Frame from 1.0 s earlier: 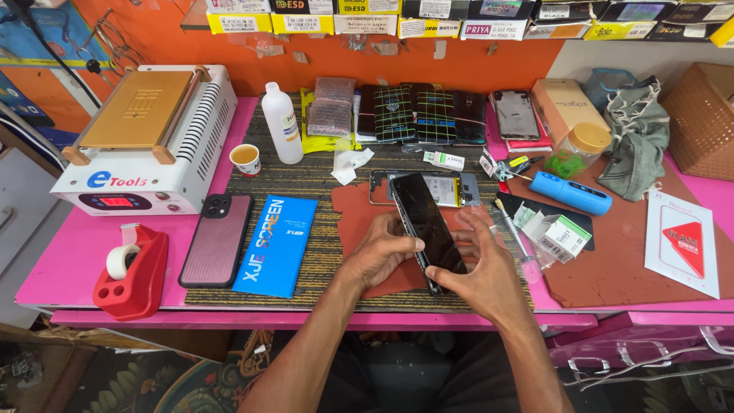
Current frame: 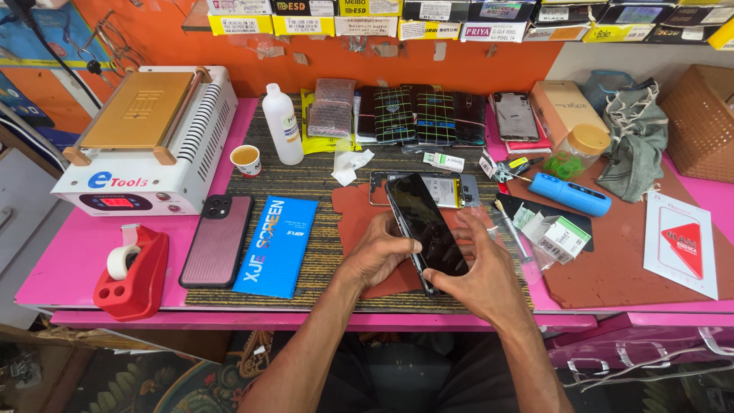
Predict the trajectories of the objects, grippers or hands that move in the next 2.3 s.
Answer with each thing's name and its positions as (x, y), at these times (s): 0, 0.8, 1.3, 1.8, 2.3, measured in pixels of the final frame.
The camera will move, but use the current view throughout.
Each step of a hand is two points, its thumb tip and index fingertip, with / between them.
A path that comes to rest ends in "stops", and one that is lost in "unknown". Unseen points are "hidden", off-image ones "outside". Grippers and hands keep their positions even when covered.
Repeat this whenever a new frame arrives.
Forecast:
phone display panel with black front and silver back: (427, 225) (475, 215) (480, 219) (485, 219) (511, 216)
phone midframe with black pad: (409, 234) (404, 229) (402, 230) (402, 229) (392, 225)
left hand: (416, 244)/(423, 219) (412, 225)/(427, 220) (409, 224)/(428, 213) (409, 228)/(427, 214) (359, 187)/(419, 198)
right hand: (427, 276)/(462, 213) (511, 238)/(472, 218) (520, 235)/(475, 219) (527, 238)/(486, 218) (542, 240)/(508, 217)

